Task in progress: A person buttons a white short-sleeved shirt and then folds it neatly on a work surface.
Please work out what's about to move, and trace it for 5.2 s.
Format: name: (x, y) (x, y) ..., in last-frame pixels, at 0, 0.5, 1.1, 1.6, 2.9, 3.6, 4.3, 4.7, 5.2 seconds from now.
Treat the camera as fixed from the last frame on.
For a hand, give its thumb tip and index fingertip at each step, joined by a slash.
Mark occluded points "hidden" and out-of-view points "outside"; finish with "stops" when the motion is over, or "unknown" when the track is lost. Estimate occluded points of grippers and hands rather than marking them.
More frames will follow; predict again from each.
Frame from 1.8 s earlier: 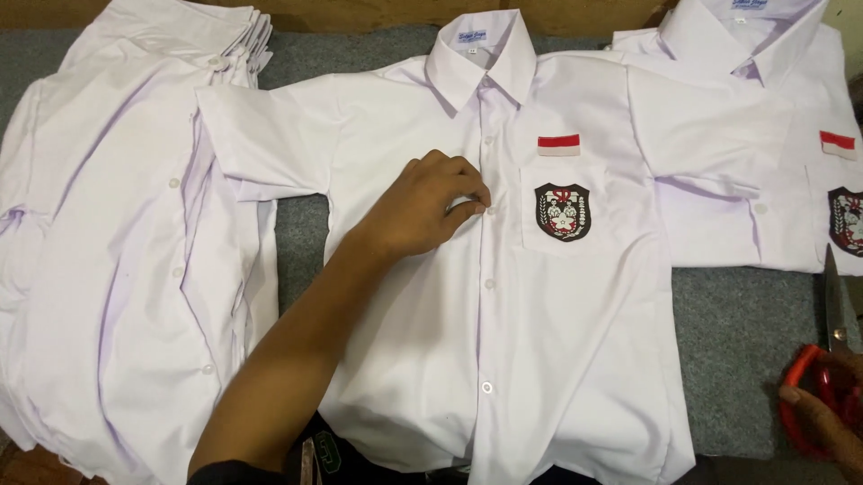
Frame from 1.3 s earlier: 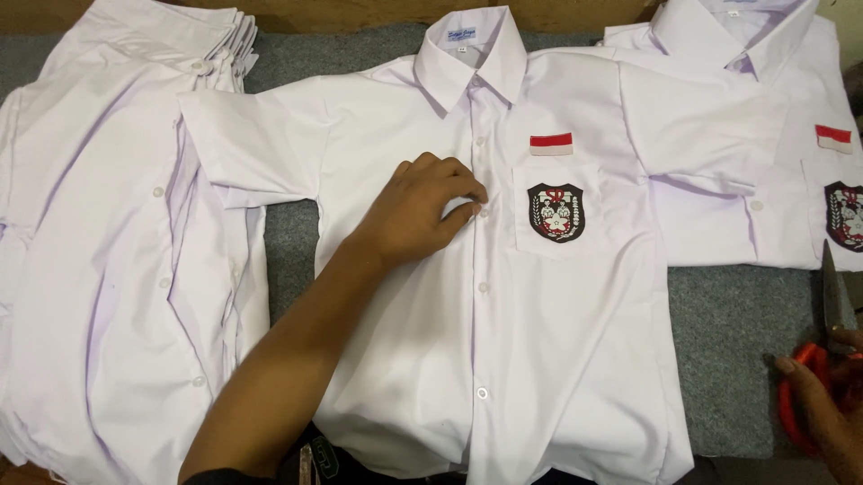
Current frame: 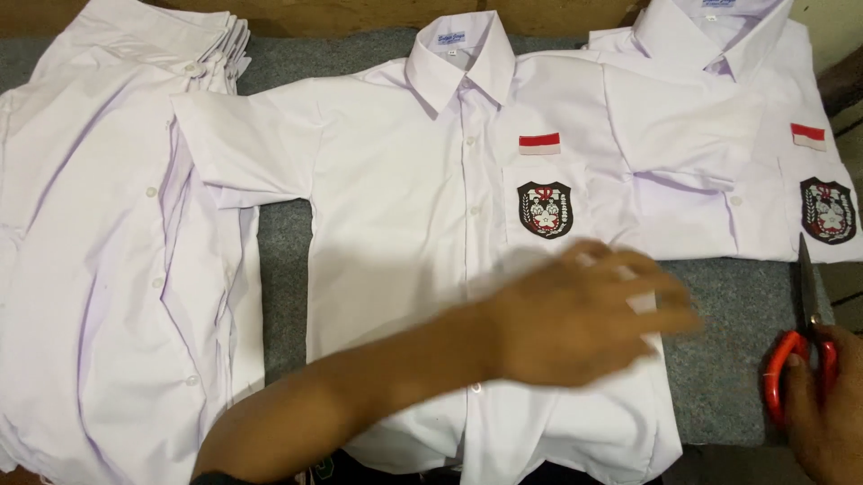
left hand: (649, 355)/(692, 325) (227, 81)/(187, 70) (215, 136)/(189, 172) (229, 149)/(237, 110) (209, 40)/outside (453, 49)/(455, 52) outside (404, 1)/outside (437, 24)/(421, 19)
right hand: (798, 357)/(821, 324) (792, 137)/(802, 142) (725, 97)/(761, 85) (749, 101)/(743, 103) unknown

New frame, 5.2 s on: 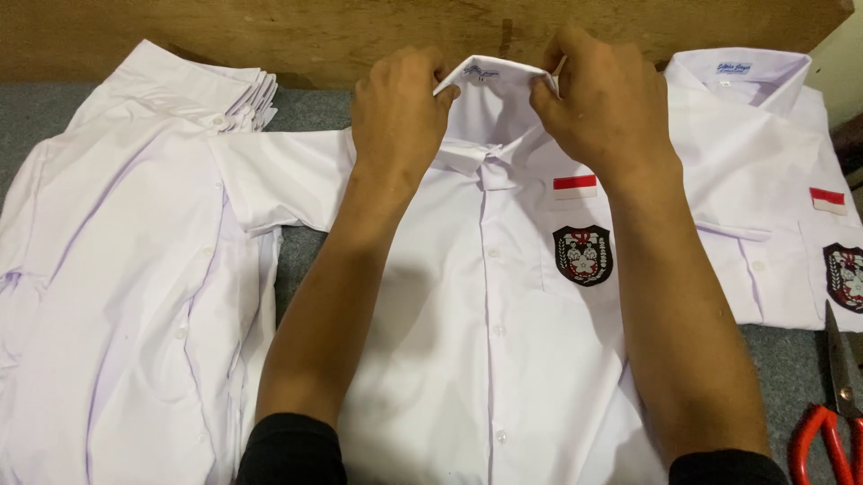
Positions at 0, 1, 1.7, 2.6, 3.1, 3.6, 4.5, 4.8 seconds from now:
left hand: (453, 94)/(438, 91) (399, 142)/(421, 141) (404, 133)/(414, 110) (284, 144)/(308, 129) (386, 117)/(379, 82) (514, 122)/(500, 88) (473, 102)/(467, 122) (532, 95)/(503, 91)
right hand: (544, 87)/(551, 75) (577, 86)/(574, 84) (505, 90)/(502, 77) (488, 130)/(497, 131) (506, 116)/(500, 101) (726, 121)/(777, 88) (787, 104)/(798, 113) (705, 61)/(712, 39)

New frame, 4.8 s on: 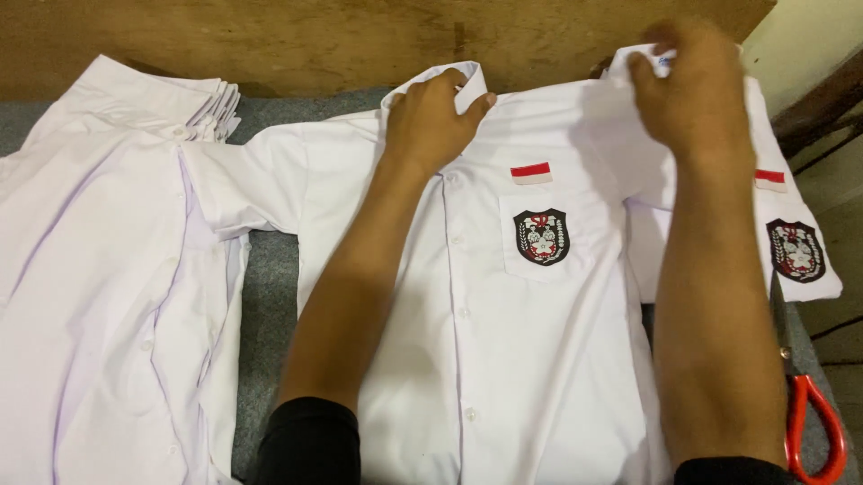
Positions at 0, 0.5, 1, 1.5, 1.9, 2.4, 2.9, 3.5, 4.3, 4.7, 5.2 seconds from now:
left hand: (486, 99)/(460, 97) (478, 102)/(452, 126) (474, 69)/(452, 102) (484, 87)/(472, 76) (473, 66)/(437, 93) (464, 62)/(455, 87) (436, 51)/(437, 58) (454, 45)/(437, 69) (394, 100)/(367, 97) (405, 107)/(397, 102) (414, 119)/(412, 92)
right hand: (642, 60)/(646, 41) (516, 138)/(520, 116) (521, 131)/(521, 108) (555, 114)/(536, 114) (567, 96)/(569, 98) (678, 97)/(721, 91) (775, 51)/(791, 45) (798, 38)/(823, 5) (451, 142)/(438, 116) (453, 116)/(459, 86) (491, 121)/(493, 93)

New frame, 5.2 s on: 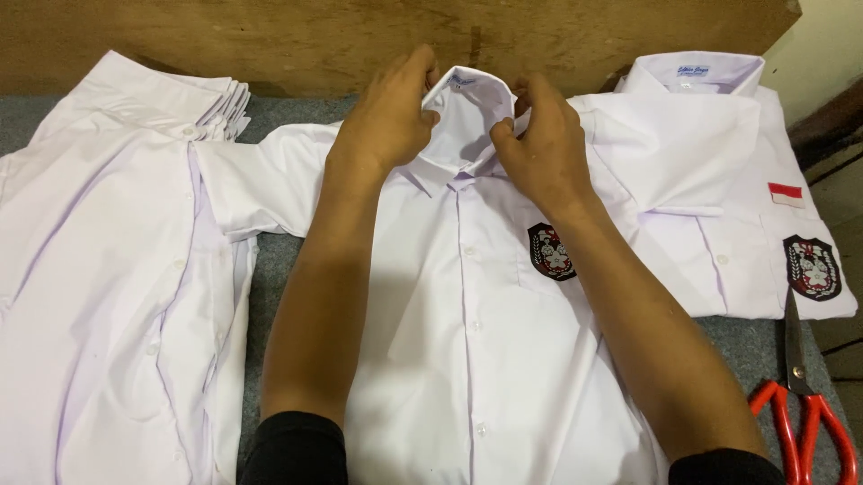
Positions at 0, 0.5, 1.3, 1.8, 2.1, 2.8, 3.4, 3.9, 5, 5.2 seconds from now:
left hand: (430, 119)/(429, 92) (407, 114)/(424, 98) (424, 123)/(423, 122) (439, 93)/(414, 122) (424, 97)/(424, 86) (454, 128)/(453, 52) (462, 135)/(462, 58) (466, 132)/(465, 63) (464, 101)/(449, 100) (452, 100)/(451, 97)
right hand: (509, 124)/(512, 95) (507, 125)/(515, 109) (517, 114)/(533, 127) (521, 104)/(530, 95) (438, 142)/(444, 128) (461, 117)/(473, 159) (463, 120)/(489, 142) (464, 115)/(490, 139) (442, 156)/(485, 179) (446, 148)/(484, 180)

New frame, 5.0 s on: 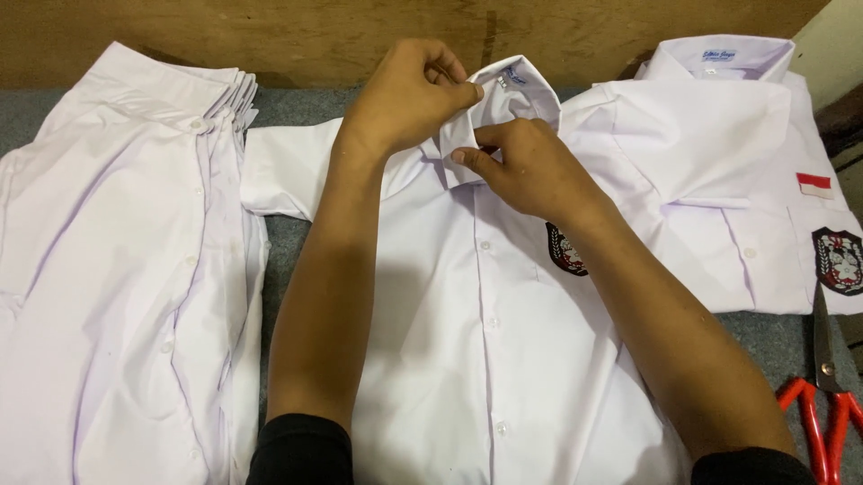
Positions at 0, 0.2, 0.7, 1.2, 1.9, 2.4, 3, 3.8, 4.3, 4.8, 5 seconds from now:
white short-sleeved shirt with badge: (492, 298) (493, 299) (493, 297) (493, 298) (494, 296) (493, 298) (493, 298) (495, 297) (495, 283) (497, 284) (495, 275)
left hand: (480, 90)/(464, 89) (468, 90)/(466, 86) (484, 112)/(433, 119) (469, 108)/(443, 114) (440, 98)/(439, 101) (443, 91)/(426, 92) (459, 62)/(453, 95) (402, 130)/(393, 140) (340, 109)/(343, 112) (362, 100)/(359, 108) (322, 89)/(325, 103)
right hand: (456, 148)/(502, 171) (460, 139)/(499, 173) (466, 141)/(500, 170) (466, 138)/(496, 176) (540, 98)/(549, 112) (547, 89)/(544, 92) (524, 86)/(526, 76) (558, 121)/(562, 96) (609, 92)/(605, 96) (605, 91)/(601, 83) (612, 87)/(607, 88)

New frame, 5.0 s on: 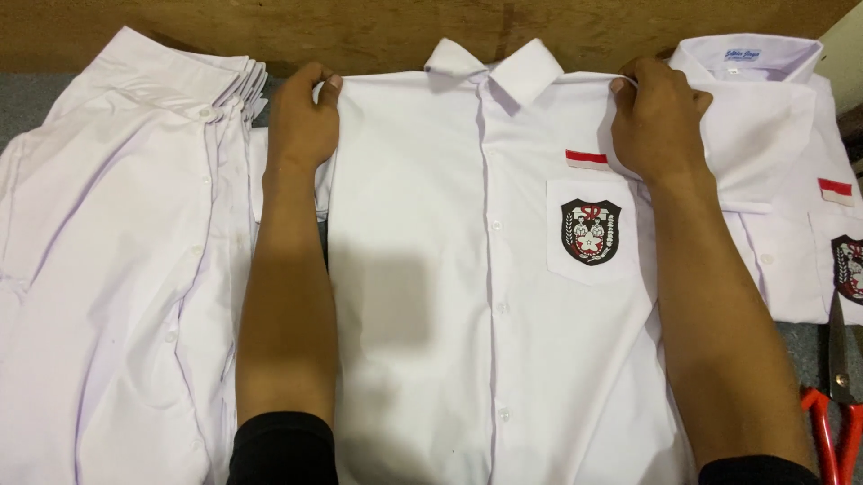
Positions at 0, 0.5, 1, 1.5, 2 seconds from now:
left hand: (331, 80)/(334, 94) (339, 74)/(323, 96) (388, 90)/(388, 97) (372, 85)/(377, 96) (509, 110)/(497, 51)
right hand: (629, 85)/(624, 86) (634, 89)/(628, 90) (651, 107)/(663, 88) (721, 89)/(717, 88) (777, 84)/(776, 70)

